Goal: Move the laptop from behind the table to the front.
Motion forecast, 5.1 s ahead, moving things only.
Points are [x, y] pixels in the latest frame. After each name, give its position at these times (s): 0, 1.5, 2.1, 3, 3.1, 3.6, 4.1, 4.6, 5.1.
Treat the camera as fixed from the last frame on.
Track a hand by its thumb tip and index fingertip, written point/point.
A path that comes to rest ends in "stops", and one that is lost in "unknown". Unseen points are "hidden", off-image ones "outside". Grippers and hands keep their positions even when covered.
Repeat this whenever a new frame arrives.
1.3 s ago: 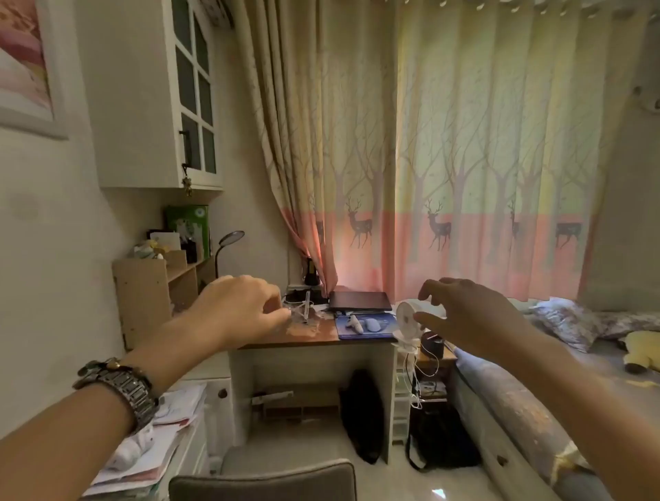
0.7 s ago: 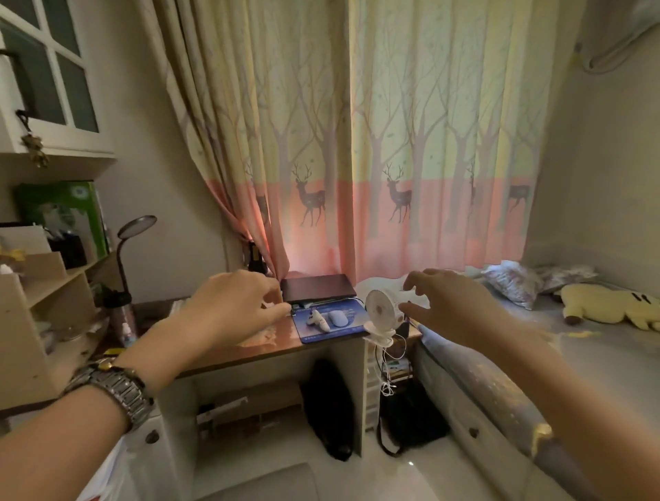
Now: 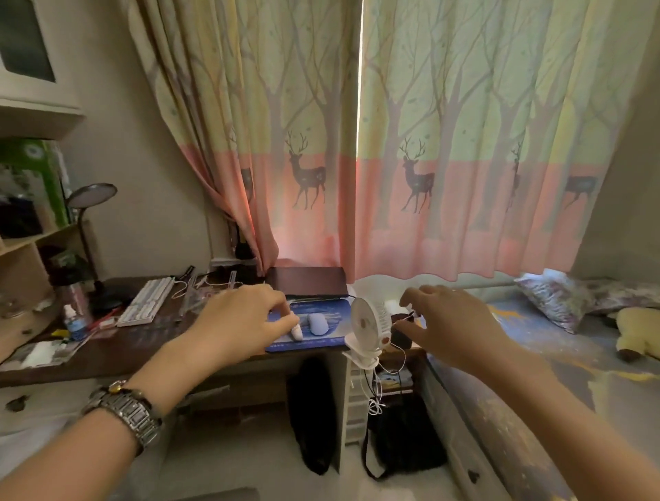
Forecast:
dark gray laptop: [306, 282] [306, 282] [306, 282] [304, 280] [305, 280] [306, 272] [303, 270] [272, 263] [216, 265]
left hand: [300, 316]/[289, 316] [299, 258]/[296, 263] [285, 266]/[276, 257] [285, 280]/[273, 272] [284, 281]/[273, 271] [285, 276]/[275, 264] [281, 274]/[270, 260] [248, 270]/[237, 254] [190, 269]/[188, 252]
right hand: [392, 312]/[397, 294] [342, 257]/[343, 253] [327, 265]/[333, 256] [326, 281]/[337, 271] [326, 281]/[336, 271] [327, 276]/[335, 264] [328, 275]/[334, 260] [297, 265]/[305, 250] [245, 272]/[261, 255]

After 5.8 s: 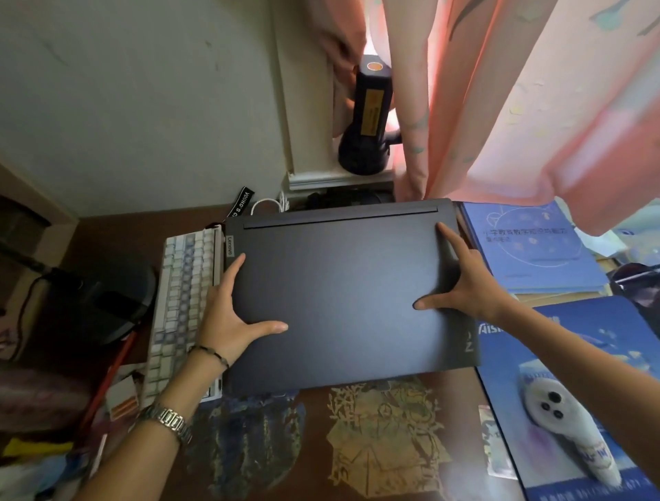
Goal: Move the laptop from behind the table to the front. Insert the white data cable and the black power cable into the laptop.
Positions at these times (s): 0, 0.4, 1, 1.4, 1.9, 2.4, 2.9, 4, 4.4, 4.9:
dark gray laptop: [345, 295] [337, 304] [332, 305] [332, 305] [332, 304] [340, 305] stops
white data cable: [268, 201] [268, 201] [268, 201] [268, 201] [268, 201] [268, 201] [268, 201] [268, 201] [268, 201] [328, 229]
left hand: [287, 325]/[247, 253] [279, 331]/[242, 262] [274, 334]/[239, 266] [272, 335]/[235, 265] [272, 333]/[230, 265] [221, 279]/[215, 259] [214, 239]/[207, 225] [298, 215]/[302, 208] [328, 226]/[329, 224] [316, 237]/[312, 238]
right hand: [414, 305]/[437, 221] [401, 318]/[427, 236] [392, 319]/[421, 238] [391, 321]/[422, 242] [390, 323]/[423, 243] [441, 255]/[452, 232] [377, 219]/[377, 195] [351, 208]/[344, 197] [370, 208]/[365, 193] [365, 212]/[359, 199]

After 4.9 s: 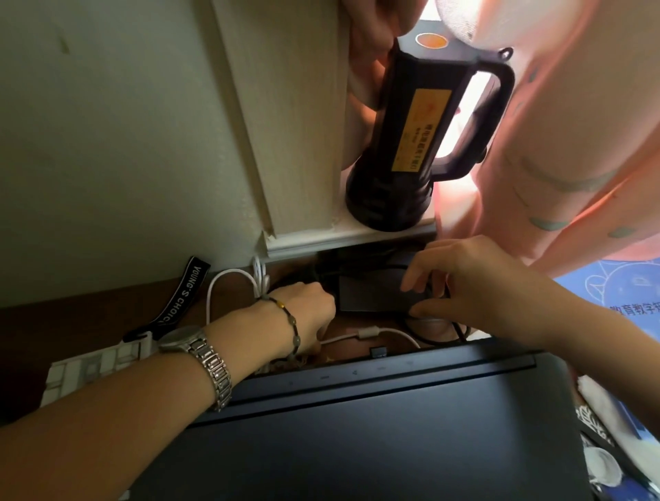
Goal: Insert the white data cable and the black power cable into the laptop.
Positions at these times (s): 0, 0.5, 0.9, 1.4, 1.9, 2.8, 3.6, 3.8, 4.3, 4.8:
white data cable: [340, 337] [323, 325] [296, 296] [269, 275] [287, 277] [351, 291] [349, 294] [345, 300] stops
black power cable: [438, 339] [438, 339] [438, 339] [438, 339] [438, 339] [438, 339] [438, 339] [438, 339] [438, 339] [434, 285]
left hand: [316, 336]/[310, 336] [308, 339]/[310, 325] [260, 314]/[271, 304] [232, 298]/[241, 289] [250, 304]/[260, 296] [383, 388]/[397, 335] [380, 389]/[398, 335] [386, 388]/[406, 336] [366, 329]/[386, 313] [359, 302]/[366, 285]
right hand: [409, 316]/[396, 292] [399, 320]/[383, 289] [373, 321]/[367, 313] [349, 323]/[355, 333] [390, 313]/[369, 305] [398, 327]/[388, 323] [396, 338]/[391, 335] [428, 278]/[426, 278] [478, 267]/[475, 271] [433, 331]/[464, 342]

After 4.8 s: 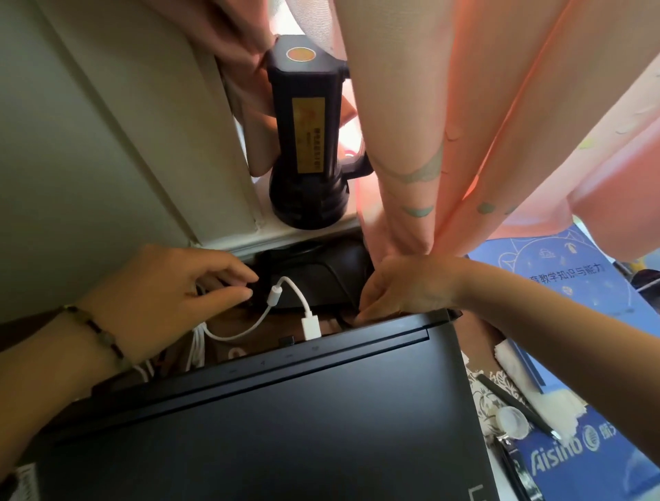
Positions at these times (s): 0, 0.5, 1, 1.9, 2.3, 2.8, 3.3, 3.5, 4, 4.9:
black power cable: [335, 274] [325, 221] [338, 222] [183, 268] [183, 256] [173, 231] [170, 229] [120, 237] [17, 296] [14, 345]
left hand: [250, 295]/[268, 280] [253, 269]/[260, 258] [271, 229]/[269, 186] [227, 253]/[234, 240] [199, 355]/[210, 342] [150, 280]/[157, 279] [121, 240]/[145, 236] [119, 234]/[141, 233] [111, 234]/[128, 207] [165, 409]/[175, 367]
right hand: [348, 317]/[371, 324] [331, 232]/[338, 253] [317, 193]/[323, 225] [245, 215]/[264, 232] [283, 182]/[288, 212] [308, 215]/[313, 207] [186, 329]/[190, 301] [159, 351]/[162, 333] [146, 345]/[135, 336] [188, 335]/[195, 333]

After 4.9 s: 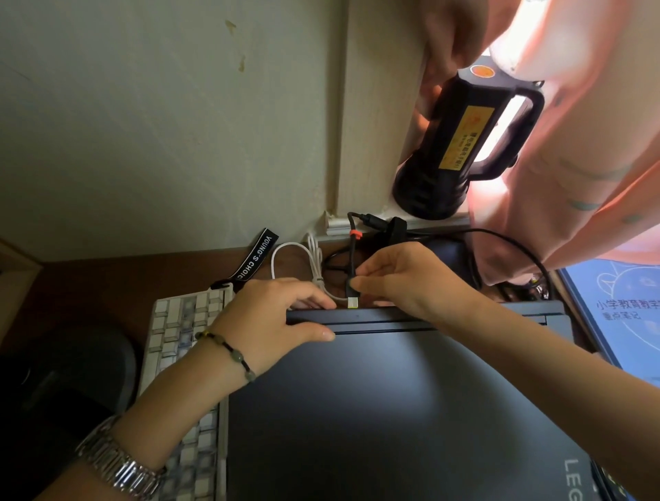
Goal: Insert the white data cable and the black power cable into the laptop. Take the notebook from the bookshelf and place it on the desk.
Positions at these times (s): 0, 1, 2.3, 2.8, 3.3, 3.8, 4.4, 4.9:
black power cable: [407, 230] [408, 233] [422, 265] stops
left hand: [337, 329]/[343, 301] [337, 330]/[343, 304] [311, 333]/[319, 313] [178, 400]/[187, 348] unknown
right hand: [346, 281]/[352, 281] [352, 289]/[355, 286] [421, 309]/[410, 290] [445, 320]/[428, 289] unknown

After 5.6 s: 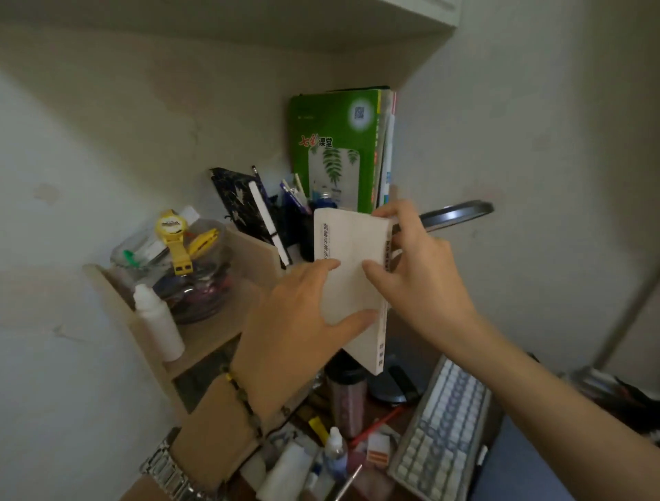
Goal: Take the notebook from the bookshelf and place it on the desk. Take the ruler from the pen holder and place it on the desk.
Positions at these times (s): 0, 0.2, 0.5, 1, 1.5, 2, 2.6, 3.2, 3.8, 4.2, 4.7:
white notebook: [353, 284] [397, 331] [487, 381] [569, 479] outside outside outside outside hidden hidden hidden
left hand: [381, 310]/[345, 251] [459, 382]/[405, 309] [523, 428]/[482, 384] [552, 473]/[545, 439] outside outside outside outside [551, 356]/[534, 331] [411, 284]/[399, 259] [286, 238]/[284, 227]
right hand: [364, 259]/[372, 222] [404, 312]/[423, 277] [489, 370]/[509, 336] [590, 485]/[608, 423] outside outside outside outside outside [509, 281]/[506, 248] [319, 234]/[321, 220]

